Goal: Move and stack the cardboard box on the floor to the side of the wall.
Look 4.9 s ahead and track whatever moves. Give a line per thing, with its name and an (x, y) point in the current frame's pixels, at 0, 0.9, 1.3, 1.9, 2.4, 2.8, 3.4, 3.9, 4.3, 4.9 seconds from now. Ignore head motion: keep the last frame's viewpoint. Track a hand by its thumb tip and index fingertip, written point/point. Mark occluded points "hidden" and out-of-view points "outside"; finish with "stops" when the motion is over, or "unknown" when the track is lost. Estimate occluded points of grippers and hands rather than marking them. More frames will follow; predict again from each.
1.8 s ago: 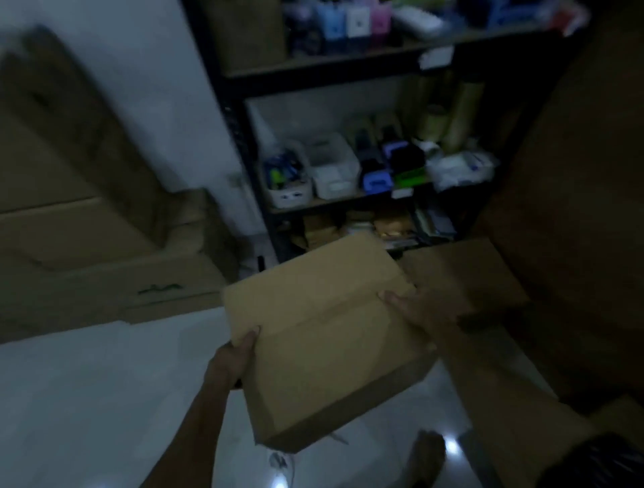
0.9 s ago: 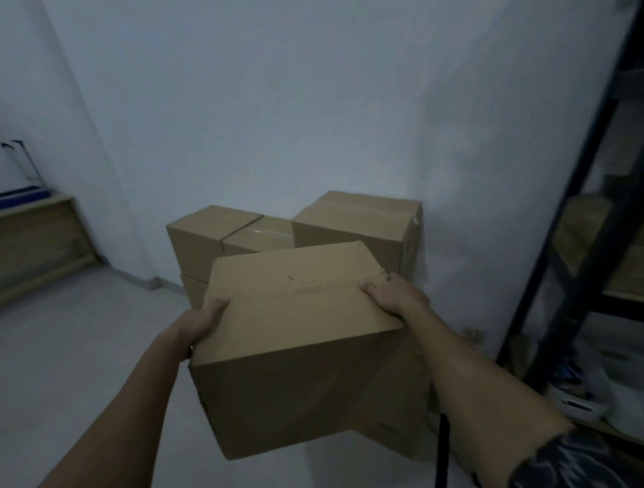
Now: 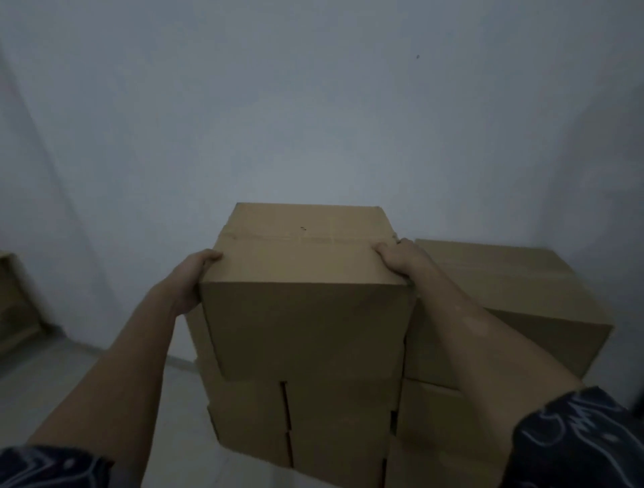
plain taped cardboard box: (307, 292) (340, 266) (334, 266) (349, 267) stops
left hand: (223, 253)/(233, 263) (282, 222)/(286, 232) (286, 215)/(283, 207) (600, 458)/(620, 448) unknown
right hand: (372, 241)/(398, 245) (401, 223)/(420, 226) (405, 225)/(421, 232) outside unknown

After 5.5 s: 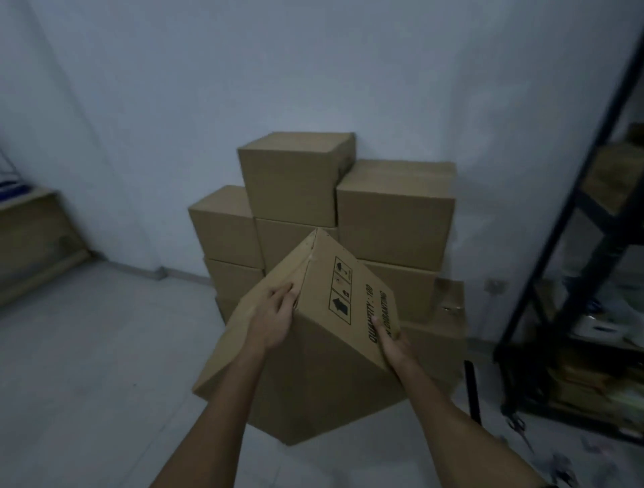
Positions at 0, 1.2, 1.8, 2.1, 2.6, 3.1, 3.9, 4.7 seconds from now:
cardboard box printed QUANTITY: 100: (302, 337) (126, 166) (171, 164) (160, 158) (169, 159) (191, 156) (186, 153) hidden
left hand: (294, 287)/(292, 280) (125, 124)/(136, 120) (189, 135)/(197, 136) (190, 140)/(200, 143) (172, 146)/(178, 145) (181, 148)/(187, 141) (205, 138)/(215, 138) (405, 300)/(425, 296)
right hand: (375, 310)/(391, 324) (186, 162)/(203, 174) (217, 157)/(224, 167) (184, 132)/(201, 129) (180, 144)/(204, 149) (217, 142)/(231, 148) (235, 137)/(251, 134) (443, 321)/(488, 345)

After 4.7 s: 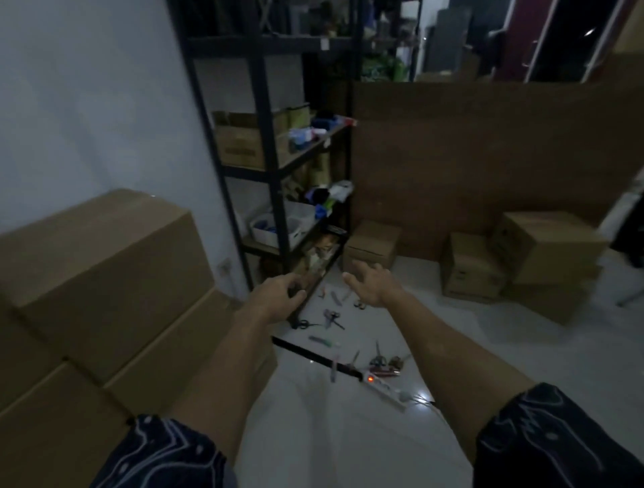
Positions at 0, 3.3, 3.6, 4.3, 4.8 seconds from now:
cardboard box with pale tape: (370, 247) hidden (387, 182) (380, 202) (306, 205)

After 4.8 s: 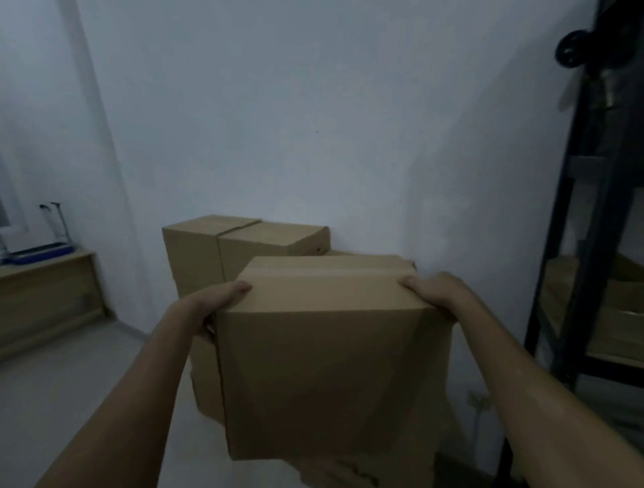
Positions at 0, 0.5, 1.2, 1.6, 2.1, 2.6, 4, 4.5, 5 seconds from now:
cardboard box with pale tape: (332, 352) (324, 268) (344, 239) (345, 233) (344, 231) (349, 239) stops
left hand: (253, 281)/(238, 303) (260, 187)/(253, 203) (304, 180)/(301, 187) (327, 196)/(320, 193) (324, 197)/(317, 188) (362, 237)/(372, 230) unknown
right hand: (396, 276)/(425, 289) (388, 184)/(419, 198) (389, 177)/(418, 193) (374, 179)/(390, 194) (373, 181)/(386, 189) (441, 263)/(463, 254) unknown

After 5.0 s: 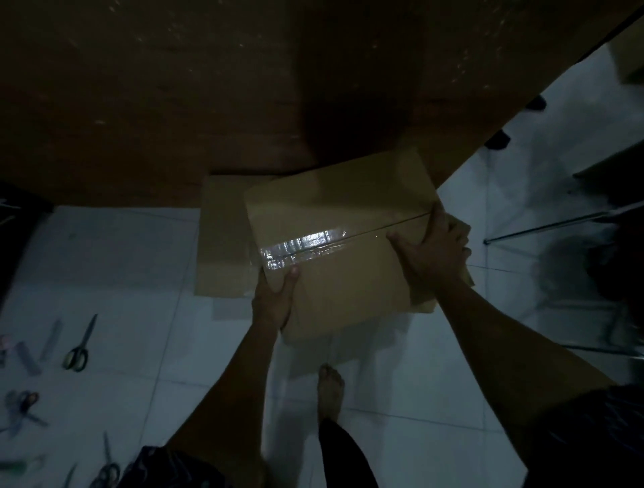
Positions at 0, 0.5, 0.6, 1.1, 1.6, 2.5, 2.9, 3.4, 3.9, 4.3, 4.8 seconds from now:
cardboard box with shiny clear tape: (347, 244) (180, 329) (116, 388) outside hidden hidden hidden hidden hidden hidden hidden
left hand: (297, 262)/(278, 259) (61, 426)/(79, 404) outside unknown
right hand: (391, 229)/(442, 204) (209, 279)/(273, 235) (127, 335)/(198, 270) outside unknown

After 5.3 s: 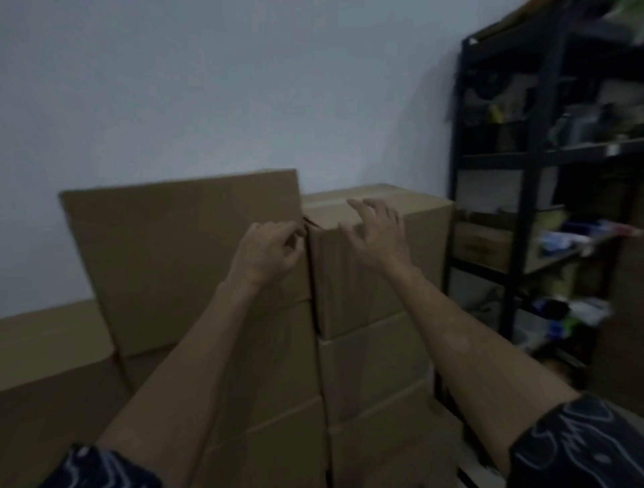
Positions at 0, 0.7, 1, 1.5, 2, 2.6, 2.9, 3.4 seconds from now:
left hand: (301, 241)/(303, 237) outside outside outside outside outside outside outside
right hand: (344, 222)/(351, 203) outside outside outside outside outside outside outside

